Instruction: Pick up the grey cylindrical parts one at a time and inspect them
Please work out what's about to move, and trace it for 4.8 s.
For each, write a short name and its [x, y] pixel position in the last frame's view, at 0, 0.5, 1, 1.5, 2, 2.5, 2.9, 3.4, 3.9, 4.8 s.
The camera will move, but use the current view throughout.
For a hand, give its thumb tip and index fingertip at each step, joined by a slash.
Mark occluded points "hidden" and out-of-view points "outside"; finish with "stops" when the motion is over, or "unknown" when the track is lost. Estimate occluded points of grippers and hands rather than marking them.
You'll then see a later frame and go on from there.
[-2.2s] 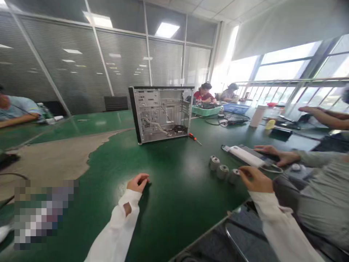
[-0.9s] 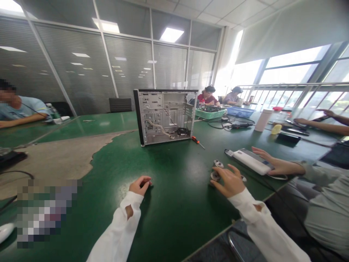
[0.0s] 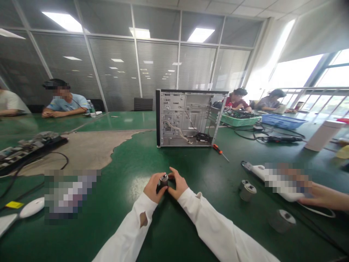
grey metal cylinder: [164, 180] [158, 175] [155, 176] [150, 176] [160, 180] [164, 181] [166, 180] [176, 172] [166, 181] [166, 185]
left hand: [165, 187]/[165, 175] [157, 176]/[151, 168] [151, 173]/[151, 171] [146, 173]/[154, 173] [162, 183]/[159, 172] [164, 187]/[164, 174] [165, 189]/[159, 171] [160, 185]/[156, 169] [163, 190]/[163, 173] [165, 190]/[169, 179]
right hand: [170, 188]/[169, 168] [174, 185]/[171, 170] [172, 186]/[170, 172] [171, 187]/[169, 172] [169, 184]/[169, 173] [167, 180]/[169, 175] [173, 176]/[169, 176] [185, 169]/[174, 168] [167, 193]/[169, 172] [169, 178]/[171, 176]

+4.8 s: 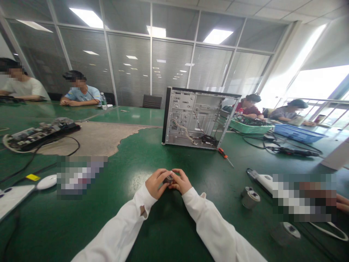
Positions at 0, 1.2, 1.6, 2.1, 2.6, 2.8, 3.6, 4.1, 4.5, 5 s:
grey metal cylinder: [168, 179] [157, 169] [164, 177] [167, 180] [163, 176] [160, 174] [160, 174] [166, 179] [206, 206] [255, 215]
left hand: [167, 183]/[172, 173] [158, 173]/[156, 163] [163, 183]/[162, 166] [166, 187]/[167, 169] [162, 181]/[161, 166] [159, 179]/[157, 164] [152, 178]/[155, 166] [157, 182]/[163, 171] [158, 179]/[162, 169] [159, 177]/[161, 169]
right hand: [172, 173]/[173, 172] [175, 171]/[175, 169] [171, 176]/[172, 170] [170, 178]/[169, 175] [176, 175]/[175, 174] [177, 177]/[175, 177] [187, 167]/[186, 166] [167, 186]/[167, 171] [208, 214]/[207, 189] [216, 211]/[211, 194]

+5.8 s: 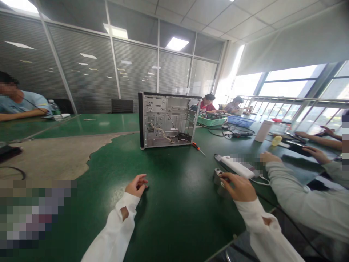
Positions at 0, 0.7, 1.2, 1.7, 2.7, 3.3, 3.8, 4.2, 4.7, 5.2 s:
grey metal cylinder: [242, 194] [244, 195] [245, 195] [170, 190] [149, 179] [146, 179] [143, 177] [148, 181] [147, 181] [140, 177]
small dark metal insert: [182, 185] [224, 180] hidden hidden hidden hidden hidden hidden hidden hidden
left hand: [144, 184]/[146, 176] [144, 184]/[145, 176] [144, 184]/[145, 176] [142, 184]/[143, 176] [150, 183]/[146, 172] [142, 177]/[141, 173] [142, 179]/[135, 171] [147, 186]/[147, 173] [150, 182]/[142, 170] [135, 177]/[138, 171]
right hand: [222, 179]/[221, 176] [227, 182]/[226, 183] [243, 195]/[240, 181] [171, 195]/[165, 177] [159, 177]/[158, 166] [152, 180]/[151, 169] [156, 172]/[155, 169] [158, 172]/[157, 169] stops

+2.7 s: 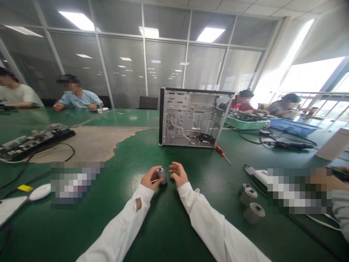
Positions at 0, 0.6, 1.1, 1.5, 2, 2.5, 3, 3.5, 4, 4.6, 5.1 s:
grey metal cylinder: [161, 176] [159, 175] [156, 173] [160, 178] [159, 177] [152, 172] [161, 178] [160, 178] [164, 178] [182, 176] [175, 169]
left hand: [162, 179]/[160, 168] [155, 172]/[156, 168] [155, 174]/[150, 164] [160, 182]/[161, 169] [162, 178]/[156, 165] [148, 171]/[152, 165] [162, 182]/[162, 172] [159, 184]/[157, 169] [163, 184]/[159, 168] [154, 174]/[152, 166] [154, 174]/[152, 166]
right hand: [173, 176]/[172, 164] [165, 178]/[166, 167] [169, 171]/[169, 167] [171, 170]/[172, 167] [172, 170]/[172, 167] [172, 170]/[172, 167] [171, 172]/[172, 167] [162, 183]/[160, 171] [162, 180]/[164, 171] [183, 169]/[175, 167] [177, 166]/[173, 167]

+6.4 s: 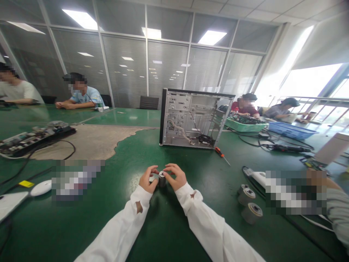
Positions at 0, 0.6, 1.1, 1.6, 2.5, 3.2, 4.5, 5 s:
grey metal cylinder: [162, 179] [162, 178] [162, 178] [162, 178] [239, 240] [280, 236] stops
small dark metal insert: hidden [175, 179] [177, 181] [177, 181] [177, 181] hidden [284, 227] hidden
right hand: [165, 175]/[163, 171] [175, 182]/[174, 179] [193, 165]/[194, 165] [187, 169]/[188, 166] [245, 249]/[245, 222] [182, 192]/[174, 181] [287, 233]/[286, 228] [248, 210]/[244, 201]

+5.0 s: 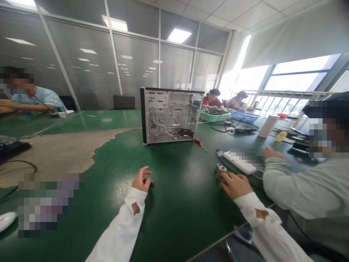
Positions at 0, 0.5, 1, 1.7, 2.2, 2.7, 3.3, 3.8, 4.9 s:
grey metal cylinder: [224, 183] [158, 172] [149, 173] [148, 171] [150, 173] [155, 172] [147, 170] [142, 169] [153, 172]
left hand: [148, 179]/[148, 167] [146, 179]/[145, 167] [151, 178]/[151, 167] [146, 170]/[140, 166] [146, 170]/[144, 170] [153, 173]/[151, 171] [139, 168]/[148, 168] [134, 168]/[144, 167] [156, 180]/[152, 164]
right hand: [224, 183]/[220, 176] [158, 179]/[153, 161] [159, 177]/[159, 162] [159, 175]/[158, 164] [156, 182]/[154, 165] [157, 178]/[157, 162] [158, 175]/[158, 162] [157, 175]/[157, 164] [156, 177]/[155, 167]

